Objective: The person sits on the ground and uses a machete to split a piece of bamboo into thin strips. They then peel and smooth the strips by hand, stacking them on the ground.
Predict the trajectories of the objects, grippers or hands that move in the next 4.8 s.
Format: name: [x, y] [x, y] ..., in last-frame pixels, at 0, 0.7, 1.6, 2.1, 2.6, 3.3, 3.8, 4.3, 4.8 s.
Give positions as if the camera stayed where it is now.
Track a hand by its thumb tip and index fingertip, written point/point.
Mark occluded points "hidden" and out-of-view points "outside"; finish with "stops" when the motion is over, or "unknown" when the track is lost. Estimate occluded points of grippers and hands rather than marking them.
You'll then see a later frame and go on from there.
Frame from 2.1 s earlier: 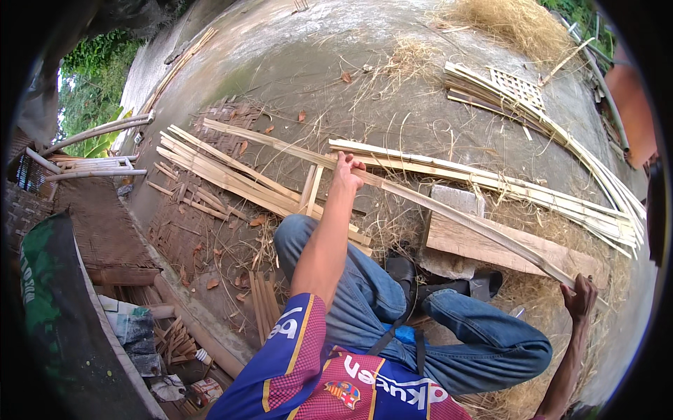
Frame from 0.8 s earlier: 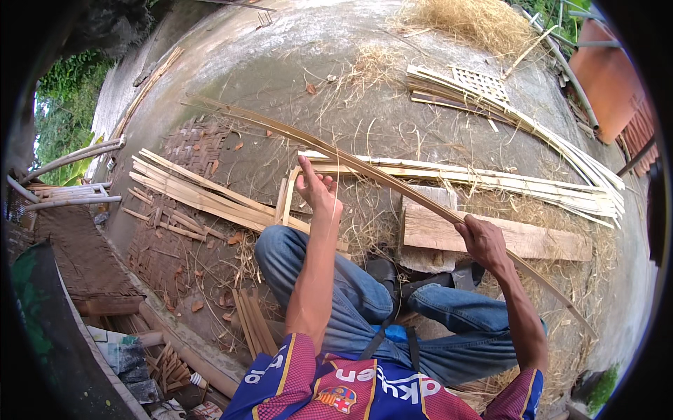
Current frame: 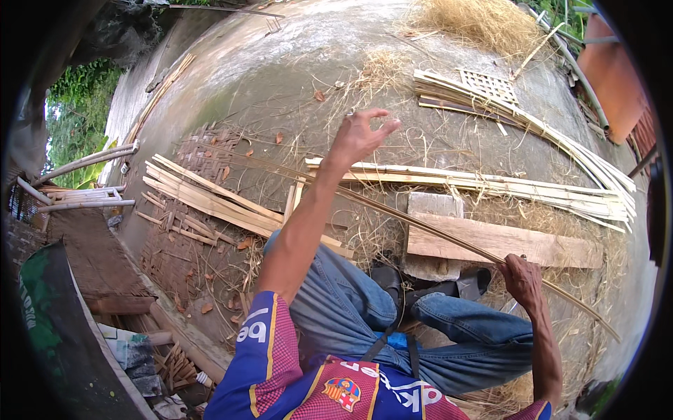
long pale bamboo strips, stacked pair: [426, 227] [467, 202] [483, 240] [472, 256] [466, 247] [465, 248] [473, 252] [481, 246] [477, 254]
left hand: [409, 141]/[387, 125] [287, 231]/[272, 236] [464, 246]/[456, 261] [387, 302]/[381, 322] [384, 292]/[370, 307] [385, 292]/[371, 307] [401, 291]/[388, 307] [424, 275]/[413, 291] [448, 273]/[440, 288]
right hand: [502, 267]/[512, 268] [570, 199]/[573, 192] [479, 234]/[468, 237] [515, 214]/[507, 216] [461, 245]/[462, 240] [451, 247]/[454, 247] [488, 241]/[480, 248] [477, 258]/[464, 269] [473, 255]/[462, 260]

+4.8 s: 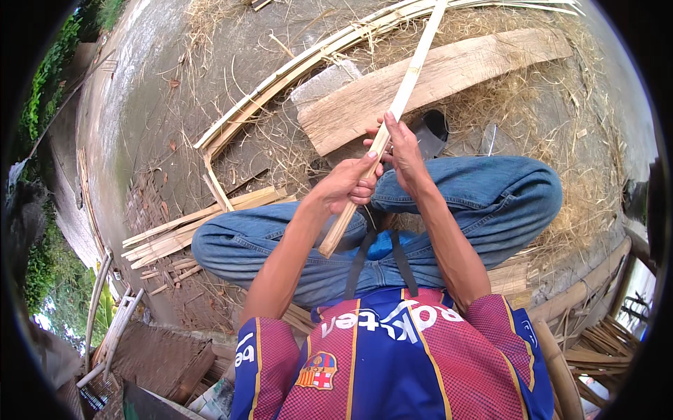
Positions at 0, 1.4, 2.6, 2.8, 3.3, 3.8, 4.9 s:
long pale bamboo strips, stacked pair: [396, 110] [390, 117] [405, 99] [418, 96] [414, 105] [416, 102] [373, 107]
left hand: [373, 154]/[377, 175] [341, 225]/[333, 217] [372, 182]/[378, 198] [372, 195]/[376, 215] [378, 200]/[381, 219] [375, 218]/[379, 236] [339, 197]/[340, 196]
right hand: [392, 114]/[386, 126] [397, 113]/[372, 118] [406, 117]/[386, 120] [409, 131]/[390, 135] [402, 155]/[384, 162] [354, 185]/[359, 186] [426, 167]/[420, 161]

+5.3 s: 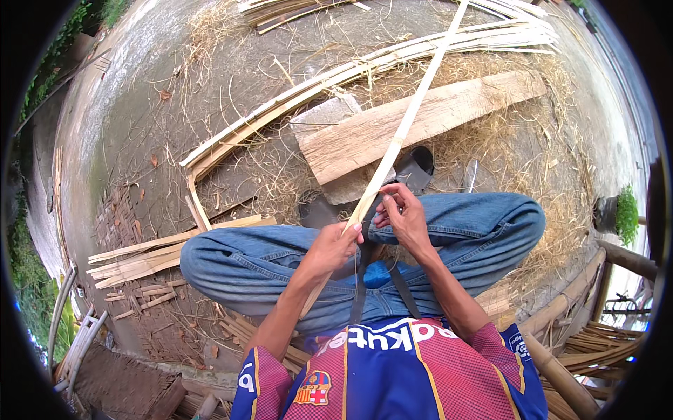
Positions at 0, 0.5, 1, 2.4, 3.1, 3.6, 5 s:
long pale bamboo strips, stacked pair: [394, 149] [394, 149] [392, 152] [387, 159] stops
thin bamboo fibre strand: [363, 223] [358, 217] [395, 240] [366, 227] [361, 206] [349, 214] [343, 216]
left hand: [361, 224]/[360, 241] [362, 223]/[362, 231] [354, 227]/[359, 229] [353, 235]/[353, 219] [352, 236]/[353, 221] [352, 236]/[354, 221] [359, 223]/[358, 216]
right hand: [385, 198]/[380, 194] [362, 217]/[362, 206] [391, 207]/[379, 209] [378, 233]/[378, 233] [422, 195]/[421, 194] [363, 229]/[359, 227] [356, 217]/[358, 212]

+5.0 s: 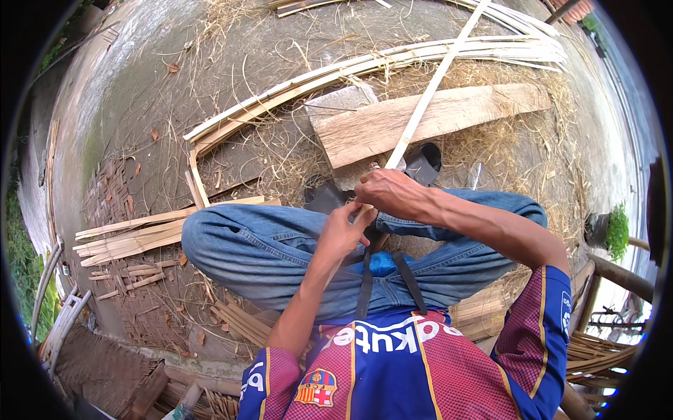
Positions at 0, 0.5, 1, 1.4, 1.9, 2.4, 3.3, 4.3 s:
long pale bamboo strips, stacked pair: [403, 145] [400, 143] [392, 144] [396, 142] [401, 134] [403, 129] [403, 145] [418, 126]
left hand: [372, 209]/[369, 203] [369, 203]/[366, 203] [363, 202]/[360, 203] [365, 203]/[360, 201] [364, 203]/[360, 203] [362, 212]/[359, 215] [373, 214]/[366, 206] [367, 190]/[360, 193]
right hand: [368, 203]/[370, 198] [384, 198]/[374, 184] [360, 187]/[370, 187] [378, 214]/[381, 208] [365, 187]/[373, 186] [371, 223]/[365, 212] [376, 209]/[385, 210] [413, 127]/[424, 128]

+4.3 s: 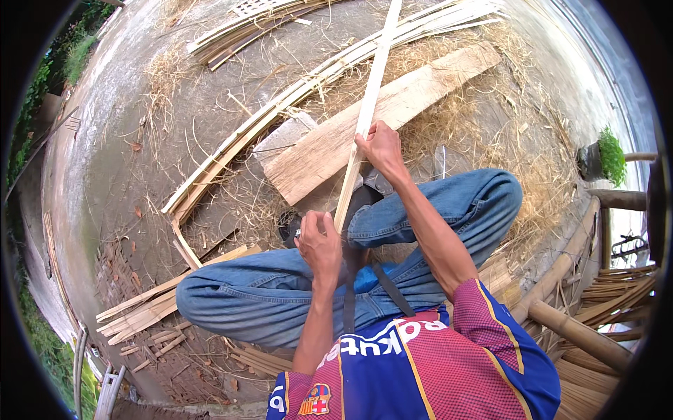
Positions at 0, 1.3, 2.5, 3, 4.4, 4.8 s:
long pale bamboo strips, stacked pair: [361, 136] [371, 141] [372, 158] [369, 146] [334, 95] [319, 78]
thin bamboo fibre strand: hidden [366, 152] [348, 235] [342, 232] hidden hidden
left hand: [328, 216]/[323, 220] [357, 221]/[345, 215] [350, 251]/[348, 257] [345, 244]/[340, 255] [301, 189]/[287, 180] [173, 301]/[175, 297]
right hand: [358, 138]/[371, 134] [367, 166]/[376, 157] [363, 227]/[368, 226] [357, 230]/[357, 233] [387, 111]/[385, 109] [386, 107]/[385, 103]

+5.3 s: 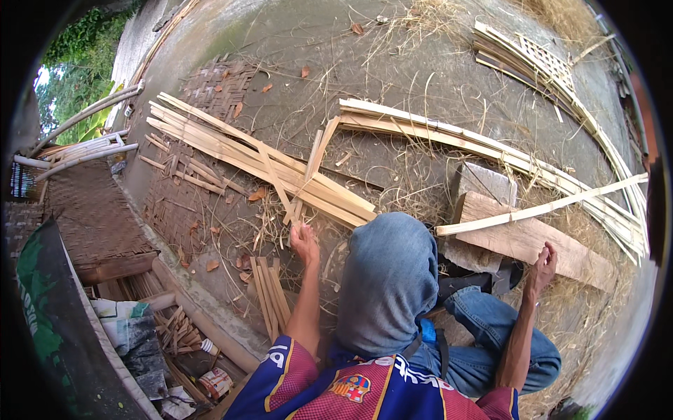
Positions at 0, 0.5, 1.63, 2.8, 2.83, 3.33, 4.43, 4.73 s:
short flat bamboo piece: [277, 184] [278, 238] stops
bunch of tan bamboo slats: [268, 166] [281, 167] [348, 176] [347, 190] [346, 190] [341, 184] [345, 183] [345, 189]
left hand: [304, 225]/[303, 226] [318, 191]/[306, 204] [396, 183]/[394, 179] [389, 203]/[403, 207] [388, 202]/[402, 206] [391, 193]/[396, 193] [389, 196]/[396, 199] [370, 193]/[397, 188]
right hand: [547, 249]/[546, 244] [542, 250]/[542, 244] [412, 207]/[419, 182] [433, 204]/[440, 191] [433, 204]/[440, 190] [438, 206]/[443, 195] [430, 210]/[435, 195] [435, 224]/[437, 205]

